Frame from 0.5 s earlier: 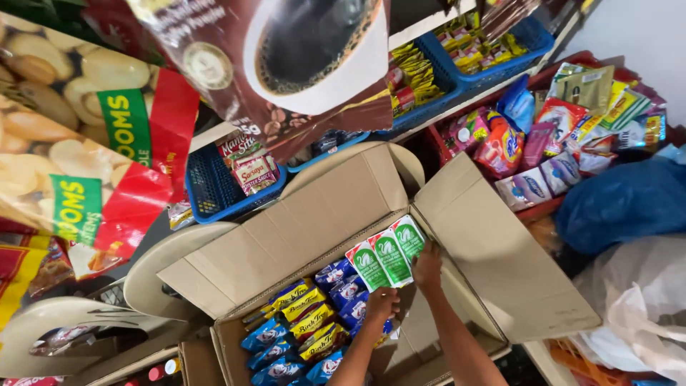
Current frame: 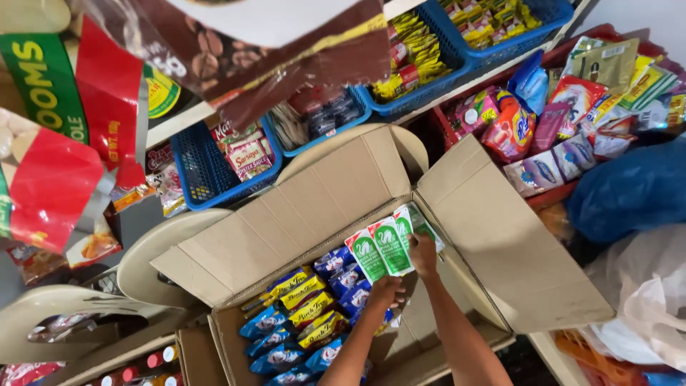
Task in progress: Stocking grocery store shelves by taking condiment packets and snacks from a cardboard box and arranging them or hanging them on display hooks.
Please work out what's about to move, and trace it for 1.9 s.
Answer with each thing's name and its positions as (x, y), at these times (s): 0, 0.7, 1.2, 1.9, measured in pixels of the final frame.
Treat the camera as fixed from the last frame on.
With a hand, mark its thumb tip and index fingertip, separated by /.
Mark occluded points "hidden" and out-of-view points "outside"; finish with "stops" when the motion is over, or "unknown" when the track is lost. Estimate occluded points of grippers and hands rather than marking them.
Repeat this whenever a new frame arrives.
green and white condiment pouch: (405, 233) (393, 300) (351, 361) outside
left hand: (397, 281)/(400, 281) (380, 278)/(385, 269) (334, 338)/(340, 328) outside
right hand: (407, 234)/(411, 238) (404, 295)/(404, 293) (371, 335)/(369, 326) outside

